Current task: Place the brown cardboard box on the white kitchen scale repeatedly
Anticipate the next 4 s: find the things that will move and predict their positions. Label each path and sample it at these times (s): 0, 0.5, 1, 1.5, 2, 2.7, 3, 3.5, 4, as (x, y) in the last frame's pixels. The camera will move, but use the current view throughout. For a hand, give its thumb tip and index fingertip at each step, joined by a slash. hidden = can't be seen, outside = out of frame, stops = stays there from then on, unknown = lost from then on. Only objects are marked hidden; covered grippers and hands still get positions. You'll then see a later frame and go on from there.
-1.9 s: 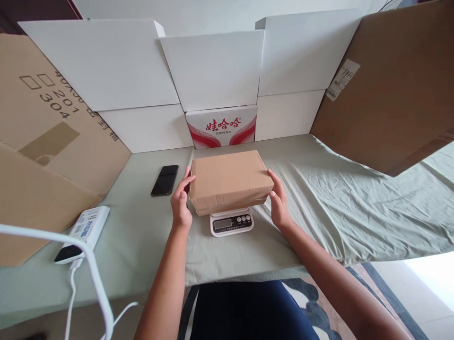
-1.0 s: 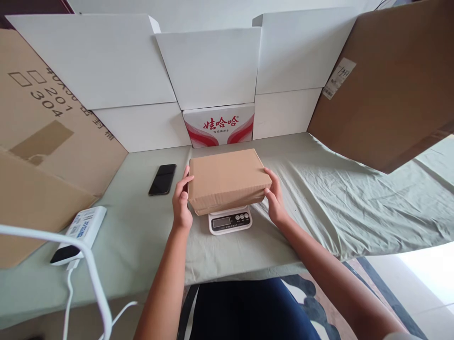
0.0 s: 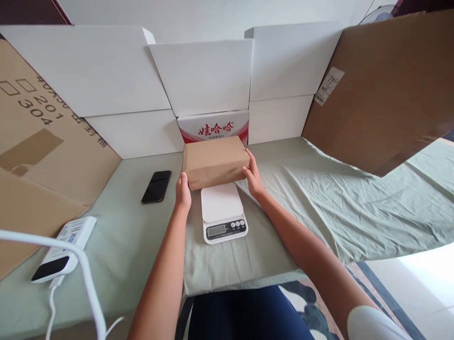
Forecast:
small brown cardboard box: (216, 162) (217, 160) (218, 162) (218, 162) (218, 161) (222, 183) stops
left hand: (180, 172)/(191, 166) (187, 173)/(193, 167) (191, 173)/(194, 168) (192, 175)/(189, 168) (199, 177)/(197, 172) (194, 215)/(192, 205) (192, 214)/(190, 203) (148, 224)/(138, 205) (162, 218)/(158, 199)
right hand: (244, 163)/(244, 147) (239, 166)/(243, 149) (236, 171)/(244, 153) (237, 174)/(244, 155) (237, 174)/(242, 153) (253, 205)/(260, 179) (249, 205)/(254, 179) (303, 185)/(310, 173) (281, 185)/(279, 179)

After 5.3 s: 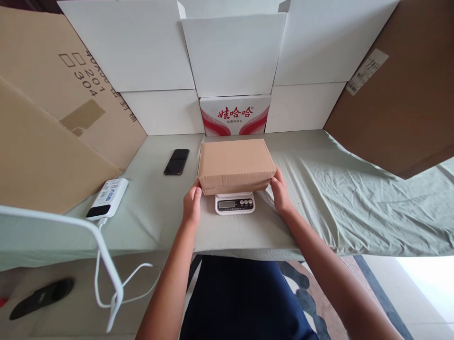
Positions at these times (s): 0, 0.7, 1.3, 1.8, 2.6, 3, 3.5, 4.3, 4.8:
small brown cardboard box: (236, 165) (230, 142) (229, 146) (229, 146) (231, 146) (231, 146) (231, 146) (237, 153) (237, 162)
left hand: (198, 187)/(204, 179) (204, 148)/(205, 149) (167, 154)/(174, 148) (183, 151)/(190, 145) (201, 150)/(208, 149) (200, 151)/(208, 150) (173, 151)/(189, 146) (181, 181)/(187, 173) (193, 193)/(205, 176)
right hand: (272, 177)/(265, 165) (244, 154)/(256, 138) (285, 151)/(299, 144) (275, 150)/(278, 141) (257, 156)/(256, 144) (256, 155)/(256, 145) (268, 151)/(272, 142) (263, 181)/(269, 160) (264, 191)/(270, 170)

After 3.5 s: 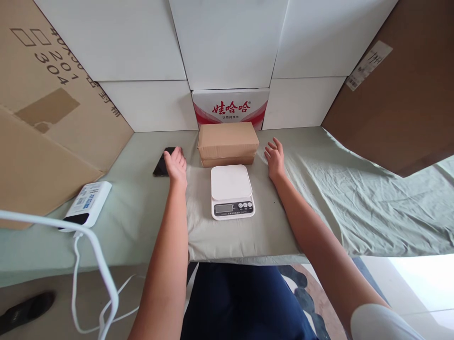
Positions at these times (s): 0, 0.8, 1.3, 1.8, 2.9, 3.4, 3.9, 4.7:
small brown cardboard box: (228, 144) (234, 152) (235, 162) (235, 161) (234, 163) (231, 131) (228, 146) (228, 145)
left hand: (162, 149)/(181, 144) (172, 184)/(179, 174) (186, 199)/(199, 178) (178, 198)/(190, 174) (184, 194)/(199, 178) (187, 149)/(199, 148) (169, 148)/(179, 146) (192, 151)/(202, 153)
right hand: (268, 149)/(271, 139) (264, 182)/(270, 159) (266, 194)/(271, 170) (271, 189)/(278, 165) (268, 185)/(269, 166) (256, 152)/(269, 127) (261, 151)/(275, 132) (253, 157)/(253, 142)

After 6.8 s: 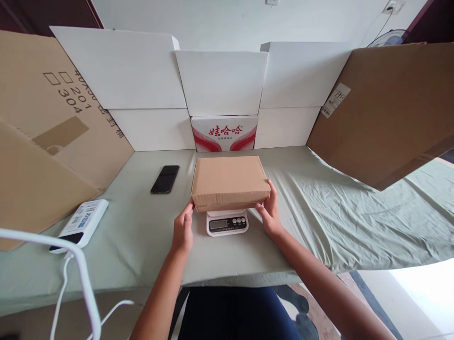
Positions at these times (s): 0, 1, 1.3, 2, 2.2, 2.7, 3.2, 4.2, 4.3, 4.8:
small brown cardboard box: (229, 182) (227, 184) (228, 184) (222, 153) (224, 156) stops
left hand: (188, 212)/(197, 198) (182, 213)/(189, 197) (178, 213)/(180, 193) (176, 177)/(188, 169) (187, 164)/(197, 164) (187, 169)/(197, 165) (192, 167)/(198, 166) (177, 167)/(177, 183) (178, 168)/(176, 184) (188, 173)/(177, 183)

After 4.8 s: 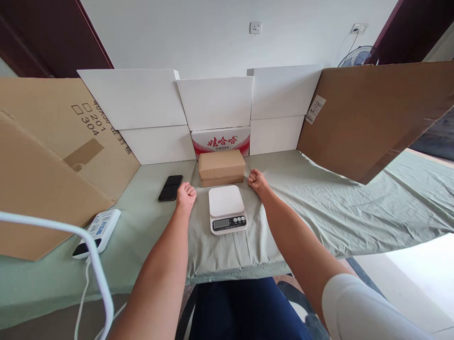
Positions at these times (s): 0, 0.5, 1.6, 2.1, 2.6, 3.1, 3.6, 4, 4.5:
small brown cardboard box: (222, 167) (222, 167) (225, 167) (230, 186) stops
left hand: (191, 181)/(182, 190) (191, 180)/(183, 189) (183, 184)/(195, 178) (187, 209)/(197, 197) (186, 210)/(196, 198) (182, 210)/(190, 197) (176, 205)/(182, 201) (187, 205)/(185, 214) (190, 203)/(189, 209)
right hand: (250, 165)/(259, 173) (252, 164)/(259, 172) (241, 183)/(248, 168) (247, 201)/(259, 178) (246, 203)/(257, 179) (252, 200)/(259, 181) (267, 189)/(266, 186) (266, 184)/(265, 190) (262, 188)/(261, 192)

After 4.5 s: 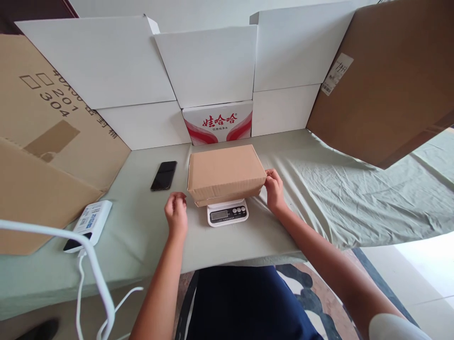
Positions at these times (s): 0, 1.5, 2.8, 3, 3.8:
left hand: (182, 193)/(183, 200) (169, 161)/(181, 160) (171, 201)/(184, 189) stops
right hand: (265, 175)/(263, 179) (266, 147)/(266, 139) (247, 190)/(251, 164) (249, 188)/(252, 163) (261, 176)/(262, 155)

